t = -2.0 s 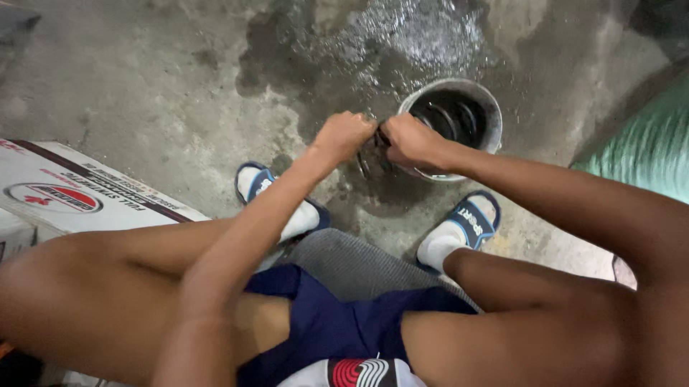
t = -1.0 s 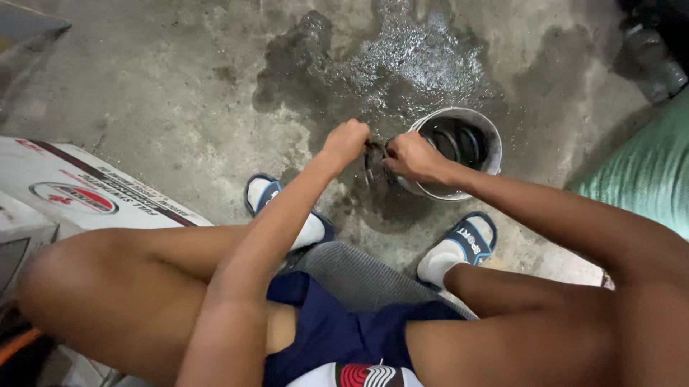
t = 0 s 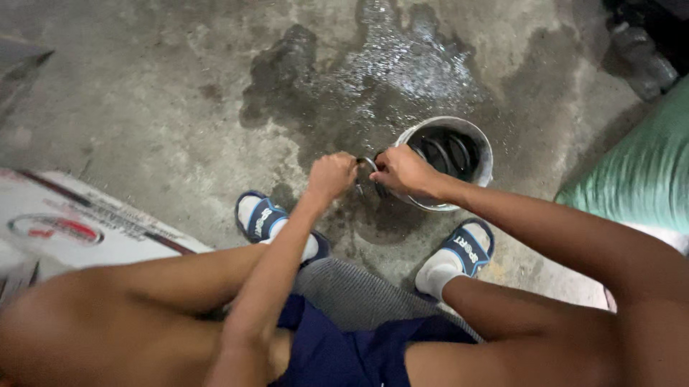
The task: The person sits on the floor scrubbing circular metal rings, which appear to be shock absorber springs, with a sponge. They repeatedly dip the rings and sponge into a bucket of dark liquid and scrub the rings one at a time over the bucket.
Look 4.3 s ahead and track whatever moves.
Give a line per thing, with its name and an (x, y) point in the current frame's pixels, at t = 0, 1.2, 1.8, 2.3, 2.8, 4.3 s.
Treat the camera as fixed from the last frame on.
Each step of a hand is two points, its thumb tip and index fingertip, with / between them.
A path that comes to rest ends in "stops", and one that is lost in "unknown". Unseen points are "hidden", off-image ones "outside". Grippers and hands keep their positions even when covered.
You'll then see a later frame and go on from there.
small yellow sponge: (356, 168) (357, 193) (378, 198) (377, 186) (370, 178) hidden
left hand: (362, 166)/(351, 168) (366, 179)/(363, 194) (387, 190)/(381, 201) (382, 179)/(378, 185) (375, 163)/(376, 175) (369, 146)/(380, 142)
right hand: (374, 179)/(384, 172) (376, 180)/(382, 173) (394, 180)/(404, 178) (395, 169)/(408, 168) (391, 167)/(401, 165) (382, 174)/(375, 173)

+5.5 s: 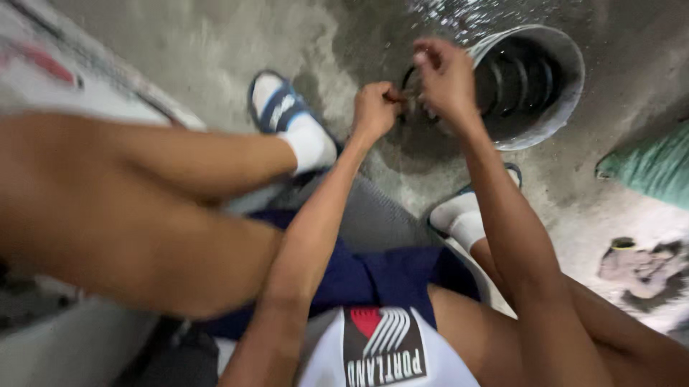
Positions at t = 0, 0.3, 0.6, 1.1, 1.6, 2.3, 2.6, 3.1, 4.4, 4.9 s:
black metal coil spring: (477, 88) (465, 83) (448, 90) (450, 89) (460, 89) (469, 89) (467, 89) (467, 87) (468, 78) (467, 78)
small yellow sponge: (403, 101) (387, 77) (357, 108) (362, 105) (383, 87) (401, 81) (396, 114) (394, 110) (399, 75) (353, 71)
left hand: (404, 97)/(402, 91) (383, 77)/(386, 70) (353, 99)/(357, 101) (364, 100)/(359, 104) (377, 99)/(373, 103) (393, 79)/(394, 78) (395, 98)/(392, 100) (389, 104)/(388, 110) (397, 64)/(397, 68) (361, 68)/(369, 57)
right hand: (420, 53)/(418, 45) (409, 61)/(405, 57) (392, 53)/(391, 55) (392, 55)/(389, 50) (408, 56)/(404, 50) (413, 65)/(411, 61) (411, 62)/(409, 60) (412, 55)/(410, 51) (408, 41)/(405, 35) (405, 60)/(402, 48)

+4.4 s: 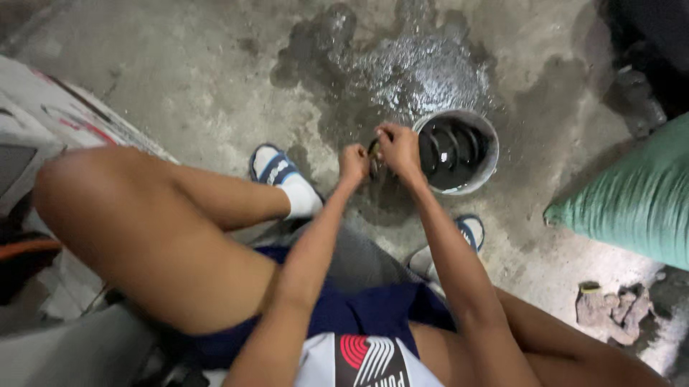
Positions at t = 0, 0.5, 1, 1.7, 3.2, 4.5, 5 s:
black metal coil spring: (424, 151) (424, 151) (416, 157) (405, 158) (408, 156) (424, 156) (424, 156)
small yellow sponge: (372, 152) (336, 149) (344, 175) (342, 157) (345, 180) (470, 117) (458, 187)
left hand: (370, 143)/(370, 147) (342, 147)/(348, 139) (351, 173)/(346, 170) (349, 156)/(338, 160) (364, 177)/(351, 183) (447, 98)/(444, 121) (364, 126)/(382, 142)
right hand: (376, 125)/(373, 122) (374, 138)/(372, 131) (363, 149)/(371, 144) (357, 154)/(364, 157) (360, 146)/(365, 150) (479, 109)/(473, 118) (456, 193)/(457, 192)

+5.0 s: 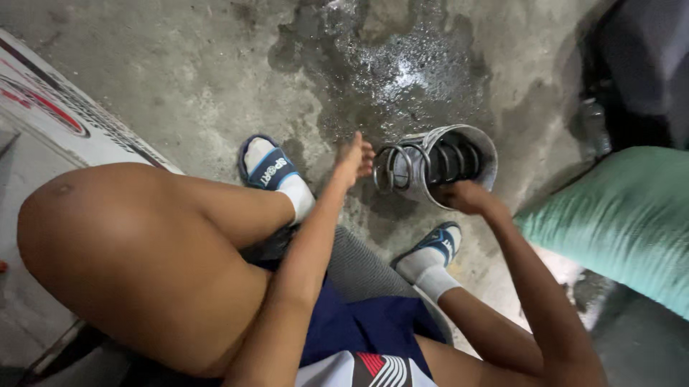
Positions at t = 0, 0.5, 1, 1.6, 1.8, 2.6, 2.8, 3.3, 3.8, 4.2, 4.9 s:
small yellow sponge: (442, 193) (389, 156) (383, 157) hidden hidden hidden (380, 171) (381, 170) (375, 168) (379, 170) (375, 166)
left hand: (361, 121)/(376, 140) (390, 126)/(395, 142) (371, 136)/(389, 147) (373, 139)/(382, 160) (367, 139)/(399, 146) (353, 146)/(388, 149) (350, 141)/(391, 145) (353, 134)/(388, 148) (350, 134)/(387, 147) (349, 134)/(385, 143) (385, 136)/(396, 144)
right hand: (440, 199)/(440, 197) (399, 160)/(401, 157) (385, 153)/(385, 148) (375, 162)/(373, 155) (380, 169)/(380, 158) (380, 166)/(377, 161) (376, 172)/(379, 159) (373, 156)/(377, 148) (369, 164)/(376, 151) (376, 172)/(377, 150) (456, 192)/(459, 193)

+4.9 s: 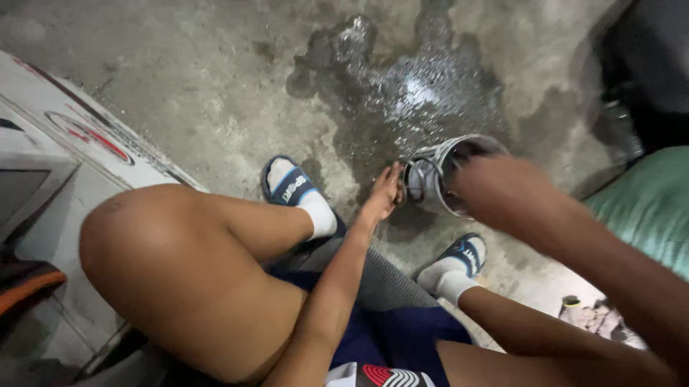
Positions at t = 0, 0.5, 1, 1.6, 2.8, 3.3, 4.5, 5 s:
black metal coil spring: (444, 177) (441, 179) (439, 177) (439, 177) (439, 179) (442, 179) (435, 179) (427, 179)
small yellow sponge: (392, 181) (389, 179) hidden hidden (374, 200) (389, 203) hidden hidden
left hand: (400, 152)/(411, 159) (393, 171)/(386, 162) (369, 184)/(362, 179) (475, 203)/(473, 202) (384, 199)/(372, 208) (395, 196)/(387, 203) (377, 181)/(366, 181) (371, 176)/(356, 182)
right hand: (472, 203)/(475, 204) (515, 286)/(512, 267) (521, 267)/(515, 239) (508, 227)/(501, 199) (394, 172)/(398, 174) (406, 170)/(405, 166) (386, 172)/(389, 165) (379, 167)/(382, 167)

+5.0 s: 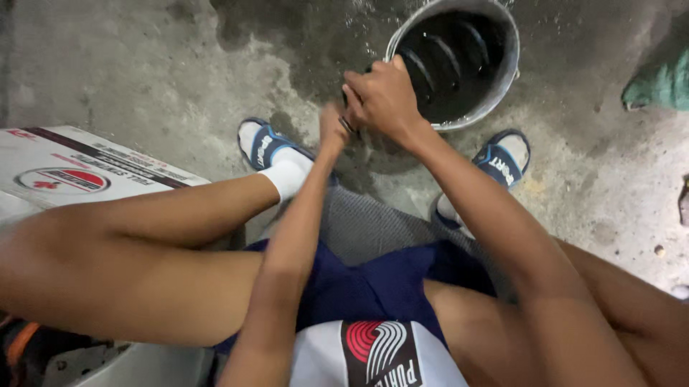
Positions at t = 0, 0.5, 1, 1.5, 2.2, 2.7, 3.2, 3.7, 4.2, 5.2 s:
black metal coil spring: (411, 80) (408, 71) (409, 75) (406, 77) (404, 76) (406, 82) (417, 76) (432, 68) (448, 74) (432, 88)
small yellow sponge: hidden hidden hidden hidden (281, 83) (371, 54) (447, 115) (386, 84) (468, 101) (387, 154)
left hand: (361, 97)/(350, 110) (356, 77)/(344, 87) (357, 76)/(347, 98) (357, 97)/(341, 114) (285, 63)/(280, 93) (338, 50)/(351, 60) (344, 69)/(363, 77) (364, 49)/(379, 73) (399, 48)/(399, 67) (437, 74)/(407, 87)
right hand: (345, 90)/(352, 88) (337, 75)/(347, 76) (337, 72)/(345, 70) (337, 74)/(346, 77) (329, 74)/(344, 75) (411, 68)/(392, 55) (450, 121)/(441, 121) (393, 95)/(392, 69) (478, 93)/(470, 90) (393, 149)/(394, 144)

